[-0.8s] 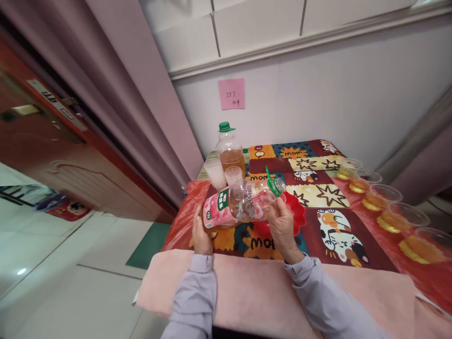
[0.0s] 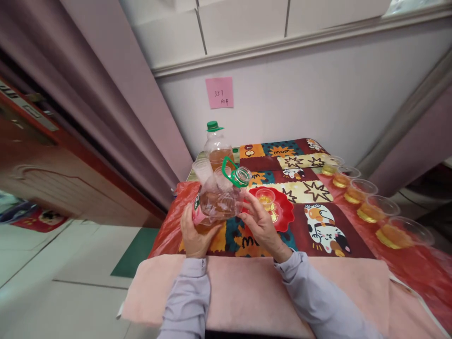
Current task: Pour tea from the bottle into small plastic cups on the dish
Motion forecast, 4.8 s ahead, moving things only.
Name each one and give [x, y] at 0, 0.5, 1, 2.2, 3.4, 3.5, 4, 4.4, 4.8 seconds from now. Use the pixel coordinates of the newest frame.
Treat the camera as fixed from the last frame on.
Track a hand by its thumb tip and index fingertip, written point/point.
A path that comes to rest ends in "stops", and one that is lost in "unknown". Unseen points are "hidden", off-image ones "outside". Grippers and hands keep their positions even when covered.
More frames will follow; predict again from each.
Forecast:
small clear plastic cup: [265, 201] [265, 201] [267, 202] [272, 192] [314, 163] stops
right hand: [243, 214]/[244, 192] [270, 194]/[268, 189] [264, 206]/[271, 187] [269, 191]/[274, 180] [308, 161]/[320, 156] [308, 160]/[320, 156] [308, 149]/[322, 144] [262, 194]/[267, 176] [257, 183]/[255, 173]

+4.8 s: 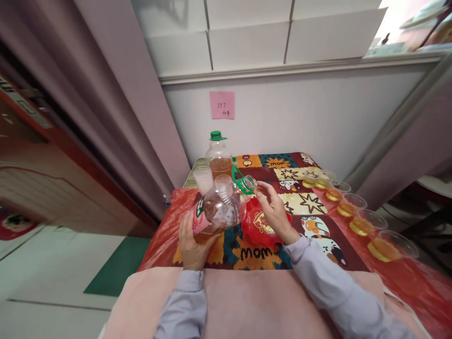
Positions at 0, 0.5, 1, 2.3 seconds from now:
right hand: [259, 194]/[256, 183] [228, 191]/[224, 183] unknown

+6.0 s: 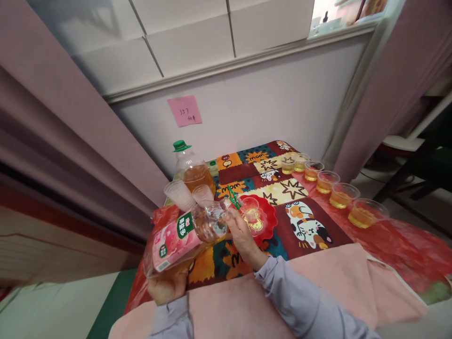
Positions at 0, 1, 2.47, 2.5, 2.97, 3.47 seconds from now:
left hand: [153, 260]/[162, 235] [157, 256]/[161, 234] [142, 268]/[166, 229] stops
right hand: [225, 213]/[220, 208] [228, 211]/[222, 210] [232, 207]/[225, 207] stops

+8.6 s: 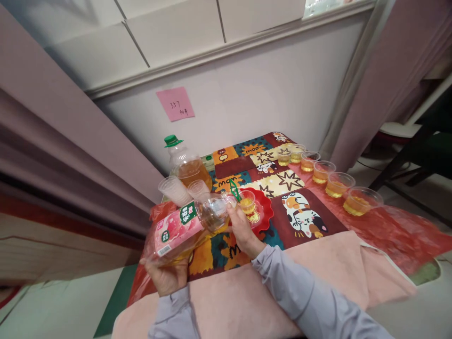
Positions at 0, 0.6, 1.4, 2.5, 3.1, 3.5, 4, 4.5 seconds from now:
small clear plastic cup: [247, 202] [247, 202] [247, 202] [245, 205] [243, 199] [282, 161] [289, 160] [291, 160]
left hand: [139, 258]/[161, 227] [147, 257]/[164, 233] [207, 250]/[169, 236] [198, 243]/[159, 238] [196, 242]/[161, 237] [195, 241]/[155, 235] stops
right hand: [227, 202]/[222, 200] [222, 212]/[225, 205] [208, 220]/[213, 207] [242, 209]/[242, 190] [239, 201]/[241, 182] [280, 165]/[282, 146] [287, 165]/[292, 150] [287, 163]/[294, 149]

